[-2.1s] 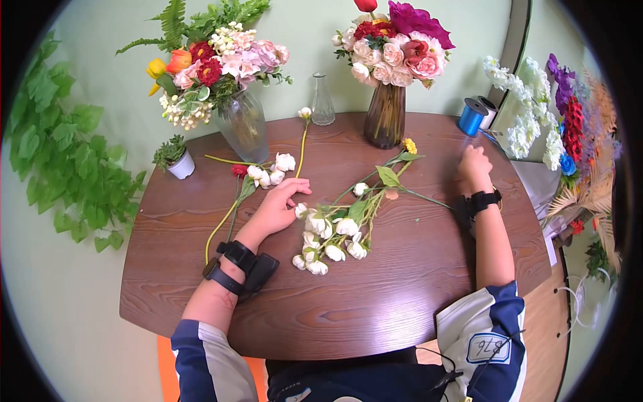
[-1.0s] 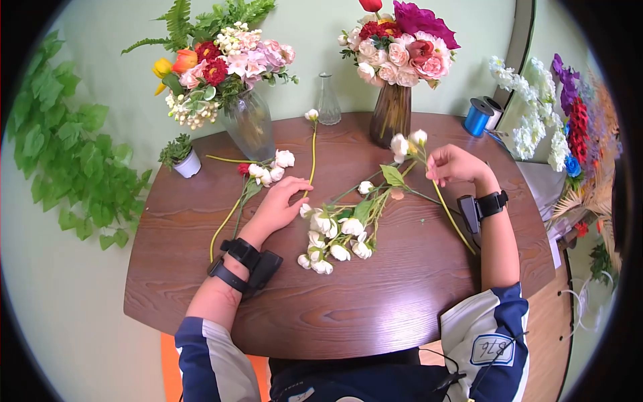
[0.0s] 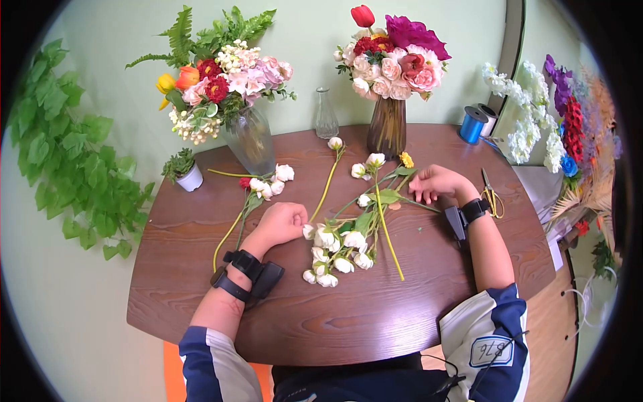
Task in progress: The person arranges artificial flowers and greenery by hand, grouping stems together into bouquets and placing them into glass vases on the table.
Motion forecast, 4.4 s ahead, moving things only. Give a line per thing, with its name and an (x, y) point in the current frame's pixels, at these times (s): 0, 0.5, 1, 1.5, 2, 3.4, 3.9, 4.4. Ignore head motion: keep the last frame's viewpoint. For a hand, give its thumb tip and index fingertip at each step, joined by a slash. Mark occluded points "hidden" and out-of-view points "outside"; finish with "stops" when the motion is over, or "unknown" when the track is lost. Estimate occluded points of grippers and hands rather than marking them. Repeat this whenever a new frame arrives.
small clear glass vase: (325, 116) (325, 116) (325, 116) (325, 116) (323, 116) (304, 189) (311, 176) (311, 176)
bunch of white roses: (347, 241) (347, 241) (347, 241) (347, 241) (347, 241) (347, 241) (347, 241) (363, 254)
white flower sprig with yellow-green stem: (381, 213) (381, 213) (381, 213) (381, 213) (381, 213) (381, 213) (382, 227) (407, 206)
single white bud with yellow-green stem: (330, 181) (325, 182) (326, 183) (328, 199) (322, 200) (333, 219) stops
small yellow flower with green stem: (380, 184) (380, 184) (377, 176) (399, 164) stops
left hand: (305, 227)/(300, 224) (304, 227)/(299, 224) (300, 220)/(299, 220) (298, 235)/(287, 233) (295, 228)/(283, 225) (298, 233)/(298, 235) (310, 232)/(296, 231) (329, 239)/(317, 240)
right hand: (412, 186)/(414, 190) (404, 195)/(403, 191) (409, 160)/(409, 162) (356, 146)/(353, 123) (323, 103)/(328, 84) (319, 185)/(295, 151) (363, 191)/(374, 189) (396, 196)/(391, 185)

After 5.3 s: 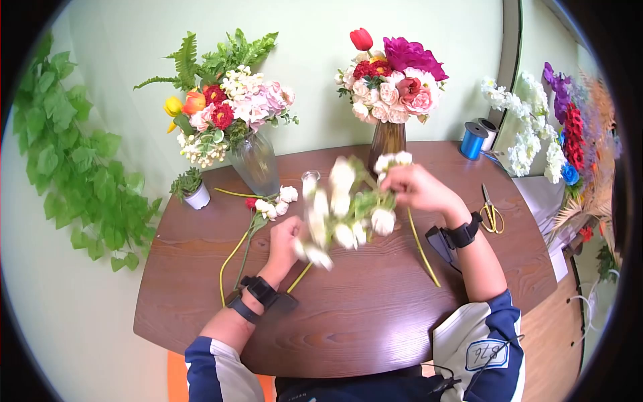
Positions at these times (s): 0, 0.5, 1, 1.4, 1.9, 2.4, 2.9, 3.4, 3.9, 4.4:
bunch of white roses: (347, 209) (336, 159) (269, 228) (267, 178) (295, 192) (305, 161) (294, 164) (294, 168) (262, 171) (271, 163)
white bud with dark green leafy stem: (398, 219) (398, 219) (398, 219) (398, 219) (398, 219) (398, 219) (395, 223) (397, 222) (385, 170) (393, 170)
left hand: (307, 228)/(304, 232) (350, 254)/(347, 225) (340, 247)/(350, 243) (315, 232)/(322, 243) (332, 243)/(346, 234) (312, 233)/(317, 250) (310, 234)/(313, 247) (311, 241)/(314, 254) (294, 233)/(303, 246) (303, 233)/(310, 241)
right hand: (397, 202)/(385, 191) (357, 220)/(358, 212) (342, 234)/(340, 229) (371, 202)/(369, 197) (363, 214)/(360, 207) (366, 209)/(362, 207) (411, 227)/(409, 220) (407, 223)/(407, 220) (394, 178)/(395, 174) (395, 168)/(394, 167)

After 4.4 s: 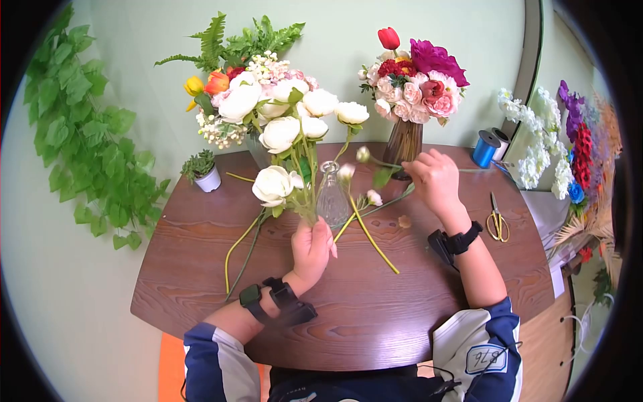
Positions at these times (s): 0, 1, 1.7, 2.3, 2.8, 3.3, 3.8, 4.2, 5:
bunch of white roses: (293, 149) (311, 145) (385, 154) (296, 145) (283, 144) (336, 156) (336, 162) (326, 163) (332, 154)
white flower sprig with yellow-green stem: (362, 221) (362, 221) (367, 224) (370, 226) (365, 171) (333, 182) (327, 189) (329, 183) hidden
white bud with dark green leafy stem: (412, 168) (405, 219) (380, 219) hidden hidden hidden hidden hidden hidden
left hand: (319, 221)/(325, 231) (325, 223)/(331, 236) (364, 246)/(363, 223) (317, 223)/(322, 241) (306, 217)/(318, 228) (322, 246)/(336, 233) (334, 251)/(344, 230) (328, 253)/(345, 229) (347, 235)/(340, 222)
right hand: (413, 167)/(412, 166) (385, 215)/(386, 218) (361, 229)/(368, 235) (373, 235)/(386, 231) (361, 208)/(369, 213) (337, 253)/(341, 257) (339, 252)/(337, 249) (341, 251)/(341, 244) (351, 238)/(353, 234)

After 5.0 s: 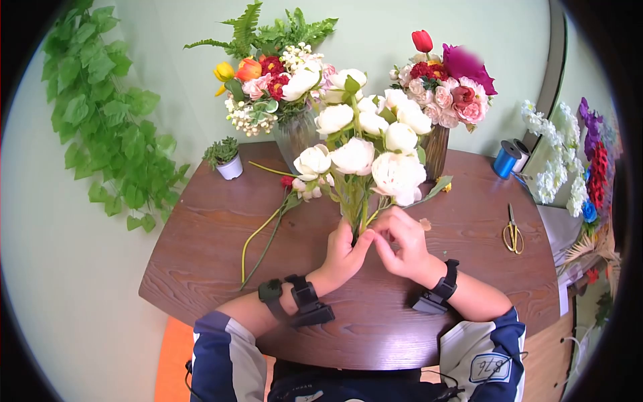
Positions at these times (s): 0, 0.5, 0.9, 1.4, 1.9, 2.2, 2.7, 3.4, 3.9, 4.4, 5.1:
bunch of white roses: (364, 151) (362, 146) (360, 148) (360, 148) (376, 150) (381, 150) (384, 150) (415, 175) (434, 188) (425, 180) (428, 181)
single white bud with yellow-green stem: (374, 216) (384, 213) (380, 239) (411, 247) (408, 245) (406, 247) (394, 272) stops
left hand: (372, 232)/(366, 219) (367, 227)/(361, 231) (366, 227)/(362, 235) (371, 231)/(365, 222) (370, 230)/(363, 219) (372, 230)/(364, 216) (372, 230)/(364, 214) (377, 243)/(376, 224) (375, 249)/(377, 234) (380, 244)/(375, 231) (379, 243)/(375, 232)
right hand: (377, 235)/(380, 232) (366, 247)/(361, 234) (378, 236)/(384, 232) (405, 223)/(409, 221) (404, 218)/(397, 210) (400, 219)/(396, 212) (385, 250)/(387, 241) (398, 269)/(394, 238) (406, 269)/(407, 263) (409, 260)/(414, 259) (406, 264)/(428, 270)

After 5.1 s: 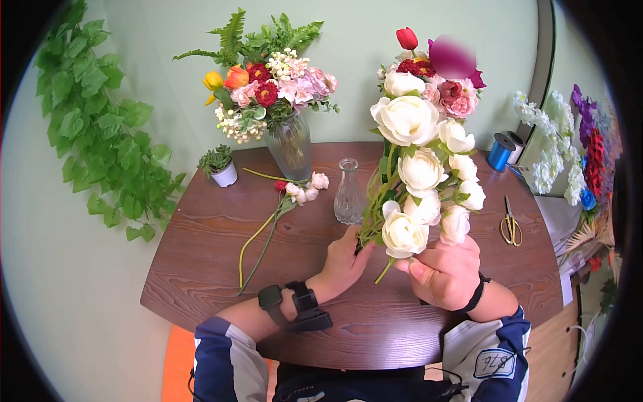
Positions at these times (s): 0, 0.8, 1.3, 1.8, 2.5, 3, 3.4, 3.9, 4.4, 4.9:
bunch of white roses: (417, 178) (381, 156) (326, 145) (341, 146) (360, 171) (354, 159) (371, 159) (441, 171) (431, 148) (408, 148)
single white bud with yellow-green stem: (385, 271) (385, 271) (414, 230) (392, 202) (386, 205) (381, 208) hidden hidden hidden hidden
left hand: (373, 243)/(368, 232) (364, 229)/(359, 225) (344, 218)/(343, 228) (354, 219)/(345, 240) (364, 241)/(358, 245) (358, 233)/(368, 246) (383, 260)/(377, 246) (386, 266)/(379, 248) (278, 215)/(261, 210) (274, 189)/(274, 182)
right hand: (397, 263)/(418, 268) (380, 237)/(397, 233) (411, 226)/(423, 227) (389, 193)/(393, 198) (365, 247)/(370, 241) (366, 238)/(371, 234) (363, 237)/(373, 211) (377, 209)/(374, 224) (384, 199)/(394, 212) (375, 209)/(387, 223)

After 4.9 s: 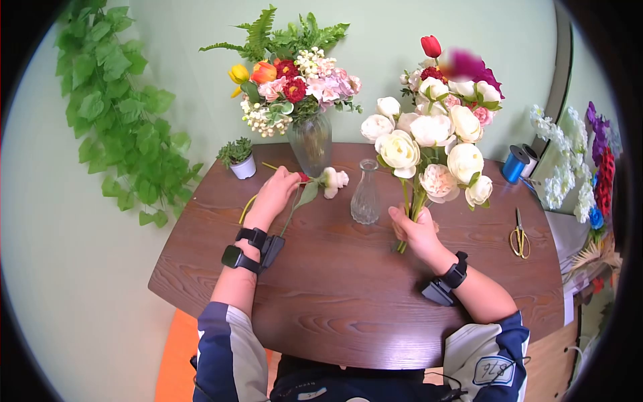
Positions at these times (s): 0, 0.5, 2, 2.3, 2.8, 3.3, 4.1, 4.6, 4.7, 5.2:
bunch of white roses: (427, 153) (415, 164) (426, 162) (421, 165) (418, 166) (383, 157) (419, 162) (343, 194) (344, 199) (395, 171)
pair of pale pink flower sprigs: (320, 181) (314, 177) (292, 193) (309, 180) (289, 126) (363, 225) (356, 186) (292, 204) (295, 199) (312, 196)
small red flower with green stem: (292, 211) (292, 211) (291, 189) (303, 201) (274, 203) (250, 205) stops
left hand: (293, 184)/(293, 177) (278, 192)/(289, 168) (270, 196)/(270, 199) (277, 181)/(289, 172) (296, 151)/(297, 177) (382, 229)/(378, 228) (377, 213)/(376, 213) (339, 231)/(338, 205) (341, 229)/(341, 205) (356, 195)/(362, 186)
right hand: (390, 210)/(402, 225) (388, 223)/(401, 234) (386, 230)/(402, 242) (383, 231)/(397, 242) (385, 228)/(392, 235) (369, 255)/(367, 241) (374, 238)/(383, 242) (365, 254)/(362, 245) (364, 252)/(360, 241) (372, 243)/(370, 253)

